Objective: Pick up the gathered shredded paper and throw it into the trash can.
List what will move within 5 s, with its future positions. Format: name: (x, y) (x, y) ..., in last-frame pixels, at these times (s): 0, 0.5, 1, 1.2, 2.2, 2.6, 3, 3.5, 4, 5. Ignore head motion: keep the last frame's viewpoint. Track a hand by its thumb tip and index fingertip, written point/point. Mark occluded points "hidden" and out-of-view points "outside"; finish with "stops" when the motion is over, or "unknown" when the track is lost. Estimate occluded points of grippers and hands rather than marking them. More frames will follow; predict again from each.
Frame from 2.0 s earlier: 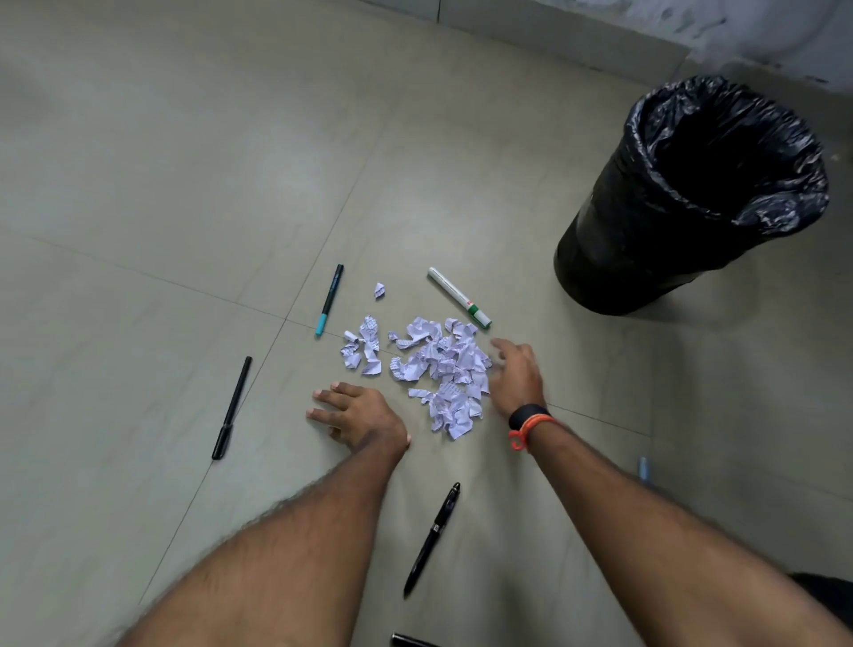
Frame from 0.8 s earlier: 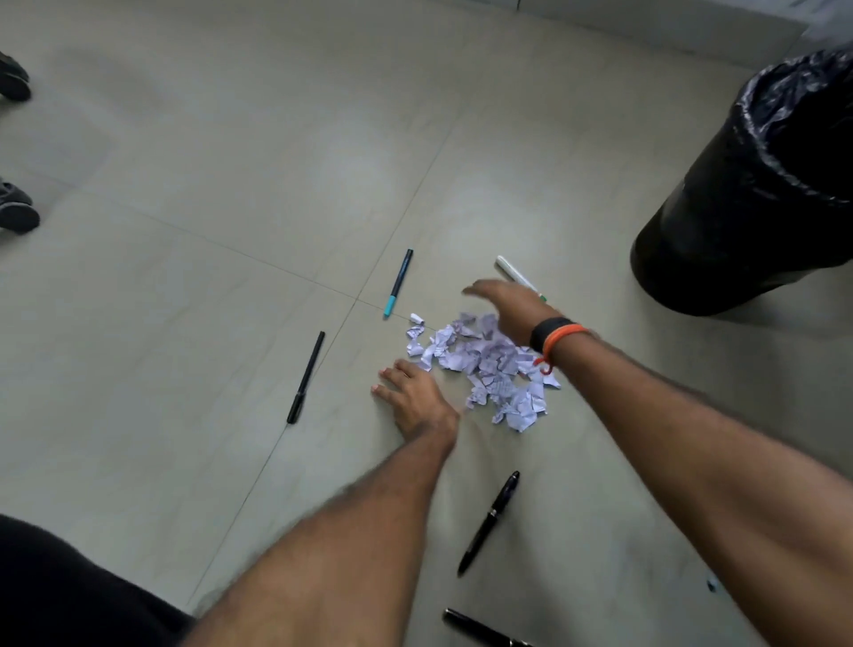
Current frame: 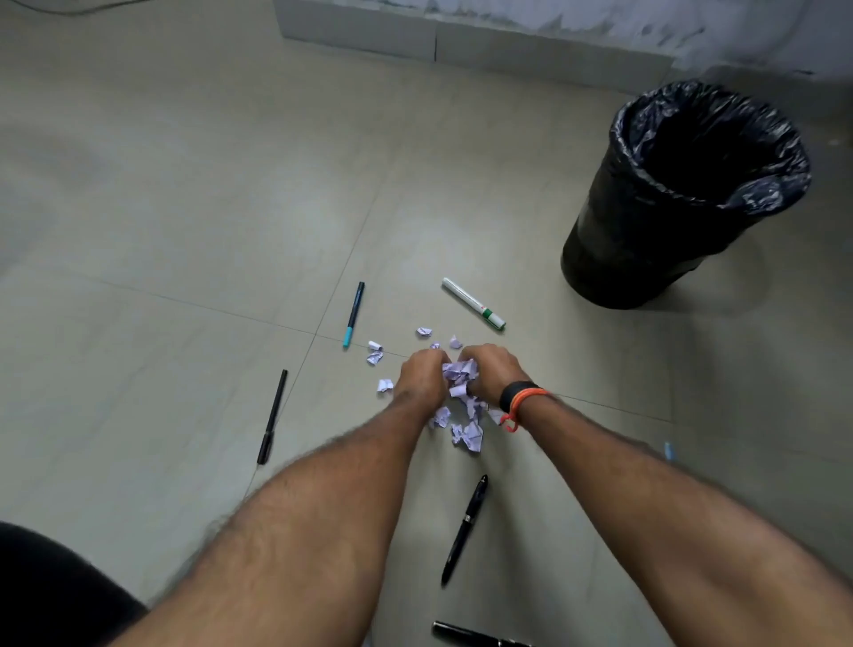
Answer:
shredded white paper: (458, 380) (500, 323) (713, 139) (728, 147) (468, 412) (468, 412) (468, 412) (456, 410) (447, 403) (447, 405)
left hand: (443, 374)/(448, 370) (456, 329)/(452, 325) (688, 148)/(643, 155) (714, 143)/(680, 136) (552, 331)/(550, 319) (395, 359)/(399, 350) (394, 382)/(399, 349) (422, 400)/(446, 335) (438, 428)/(431, 343) (438, 414)/(432, 395)
right hand: (467, 384)/(461, 364) (527, 344)/(532, 330) (713, 171)/(740, 149) (731, 159)/(745, 150) (618, 339)/(622, 338) (549, 381)/(553, 383) (515, 411)/(500, 373) (465, 449)/(478, 393) (450, 409)/(468, 366) (438, 420)/(445, 394)

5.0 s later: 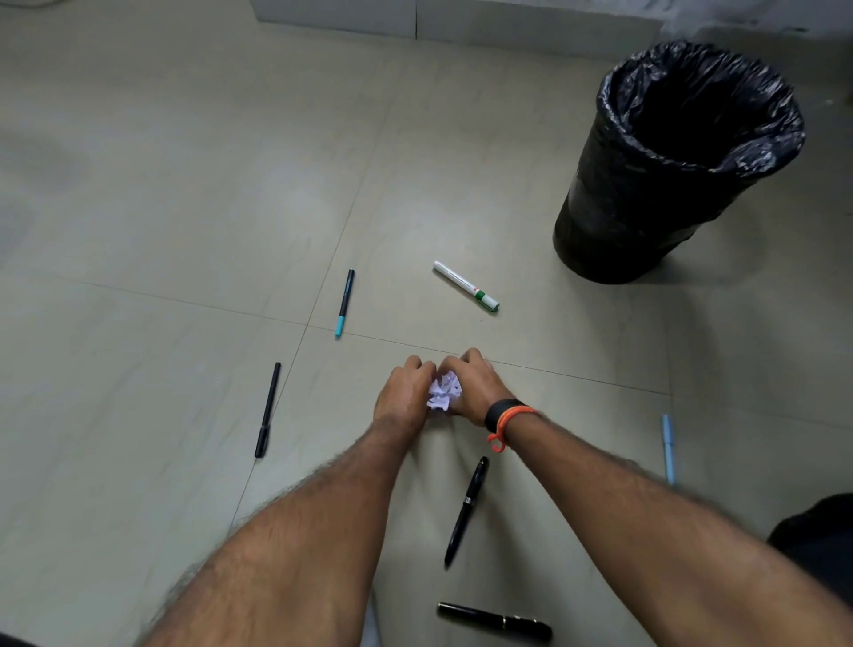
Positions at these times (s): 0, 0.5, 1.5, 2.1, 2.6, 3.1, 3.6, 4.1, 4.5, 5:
shredded white paper: (444, 390) (450, 355) (677, 150) (677, 150) (463, 405) (459, 408) (519, 178) (665, 174) stops
left hand: (434, 398)/(428, 380) (432, 361)/(433, 357) (698, 58)/(740, 49) (438, 353)/(446, 345) (431, 421)/(449, 399) (447, 408)/(448, 409) (535, 170)/(529, 176) (698, 99)/(674, 85) (684, 13)/(688, 4) unknown
right hand: (435, 404)/(441, 378) (468, 373)/(470, 363) (725, 91)/(736, 71) (492, 339)/(488, 324) (479, 422)/(475, 408) (475, 396)/(476, 397) (594, 187)/(597, 192) (741, 139)/(753, 134) (776, 103)/(784, 92) unknown

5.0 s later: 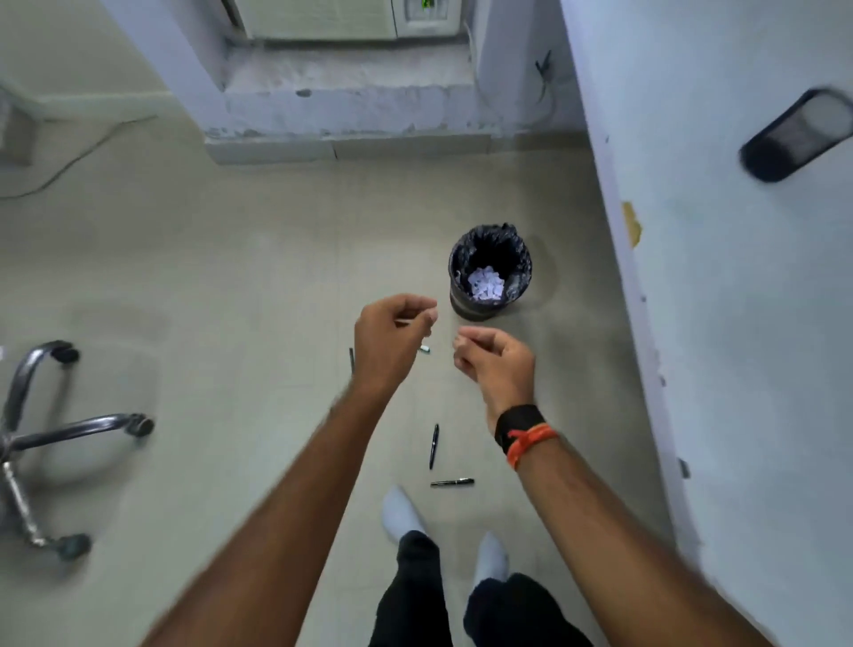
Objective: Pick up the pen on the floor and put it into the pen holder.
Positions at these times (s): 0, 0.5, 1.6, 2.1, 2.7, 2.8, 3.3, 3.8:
black mesh pen holder: (797, 136) (797, 136) (818, 114) (646, 122) (457, 307) (452, 344) (470, 470) (457, 437)
left hand: (431, 315)/(436, 308) (511, 234)/(520, 231) (632, 142)/(632, 148) (491, 196)/(501, 195) (327, 378)/(341, 374) (323, 405)/(337, 401) (373, 480)/(384, 472) (416, 457)/(419, 458)
right hand: (458, 342)/(459, 335) (607, 286)/(613, 278) (779, 101)/(836, 130) (612, 125)/(667, 123) (423, 332)/(504, 270) (419, 366)/(500, 297) (445, 491)/(493, 442) (440, 447)/(470, 425)

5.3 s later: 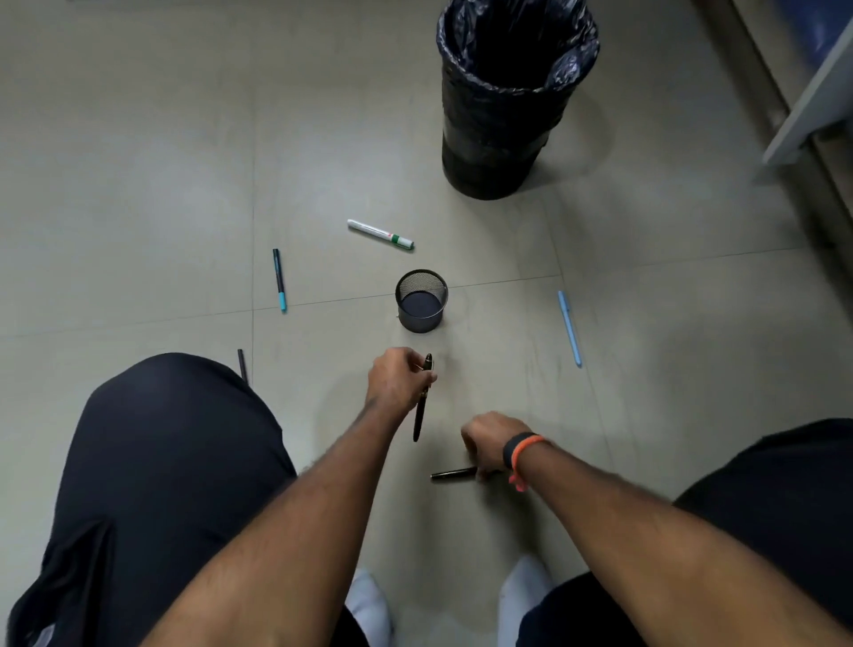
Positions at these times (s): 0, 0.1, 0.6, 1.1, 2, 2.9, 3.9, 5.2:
dark pen with teal end: (280, 280) (280, 280) (280, 280) (280, 280) (280, 280) (280, 280) (280, 280) (296, 269)
thin black pen: (243, 365) (243, 365) (243, 365) (243, 365) (243, 365) (245, 379) (376, 286) (411, 283)
glossy black click pen: (422, 398) (433, 391) (393, 277) (404, 283) (417, 286) stops
thick black pen with metal trim: (460, 474) (464, 472) (463, 357) (444, 285) (425, 284) stops
light blue pen: (569, 328) (569, 328) (569, 328) (569, 328) (564, 312) (468, 295) (429, 287) (425, 274)
left hand: (434, 375)/(427, 369) (443, 370)/(434, 364) (389, 261)/(379, 251) (404, 278)/(402, 268) (449, 378)/(450, 375) (283, 386)/(258, 388) (373, 282)/(359, 267) (292, 281)/(291, 288)
right hand: (484, 468)/(477, 449) (493, 452)/(483, 446) (474, 359)/(473, 356) (438, 292)/(444, 291) (544, 320)/(564, 319) (469, 292)/(487, 286) (432, 277)/(437, 258) (454, 331)/(462, 304)

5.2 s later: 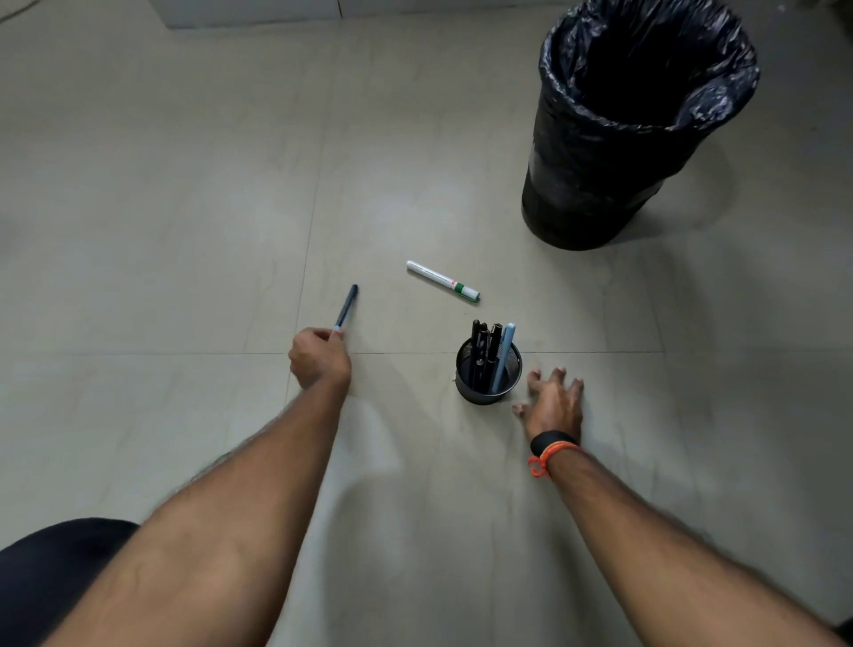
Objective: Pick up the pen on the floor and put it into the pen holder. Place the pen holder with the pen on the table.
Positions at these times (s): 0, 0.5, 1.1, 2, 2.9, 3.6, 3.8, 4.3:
black mesh pen holder: (488, 371) (488, 371) (488, 371) (488, 371) (487, 374) (531, 305) hidden hidden
white marker with green band: (443, 280) (443, 280) (443, 280) (516, 243) (499, 359) (584, 186) hidden hidden
dark pen with teal end: (344, 312) (464, 319) (465, 347) (465, 347) (465, 347) (463, 223) hidden hidden
thin black pen: (476, 350) (476, 350) (476, 350) (476, 350) (476, 350) (488, 204) hidden hidden
glossy black click pen: (482, 354) (482, 354) (482, 354) (482, 354) (482, 354) (514, 213) hidden hidden
thick black pen with metal trim: (493, 352) (493, 352) (493, 352) (493, 352) (493, 352) (543, 195) hidden hidden
light blue pen: (503, 358) (503, 358) (503, 358) (503, 358) (503, 358) (598, 88) hidden hidden
left hand: (337, 330)/(335, 336) (450, 311)/(458, 304) (398, 445)/(388, 375) (396, 445)/(386, 370) (490, 405)/(460, 349) (492, 347)/(454, 265) unknown
right hand: (519, 406)/(532, 373) (547, 390)/(547, 372) (484, 278)/(485, 273) (533, 234)/(543, 234) (527, 404)/(530, 365) (534, 356)/(575, 229) unknown

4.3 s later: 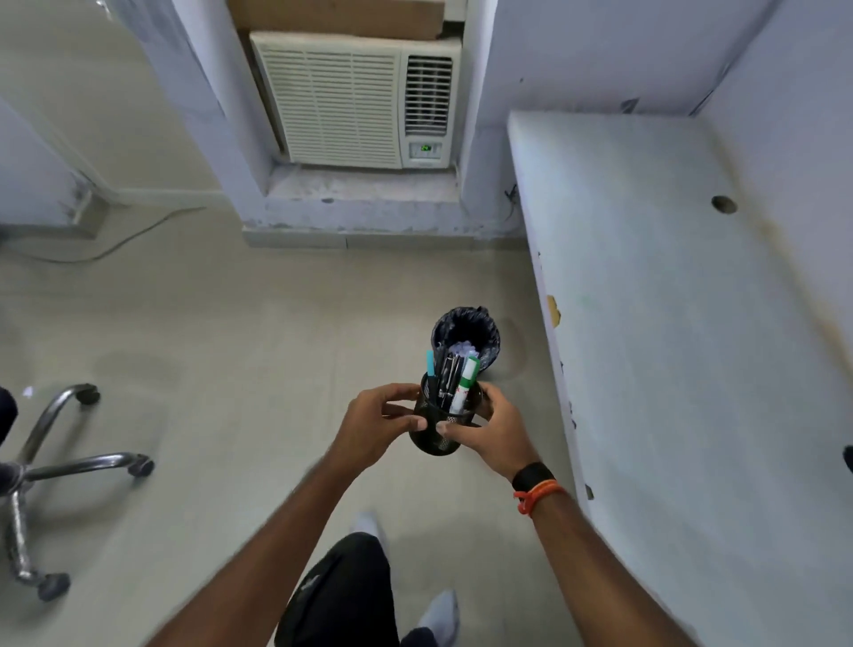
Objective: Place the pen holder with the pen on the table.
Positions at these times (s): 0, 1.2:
black mesh pen holder: (444, 418) (634, 276)
white marker with green band: (464, 384) (663, 262)
dark pen with teal end: (431, 370) (636, 252)
thin black pen: (441, 374) (645, 253)
glossy black click pen: (448, 379) (650, 257)
thick black pen with metal trim: (456, 379) (658, 258)
left hand: (423, 426)/(423, 392) (597, 260)/(618, 256)
right hand: (439, 428)/(459, 389) (628, 267)/(662, 265)

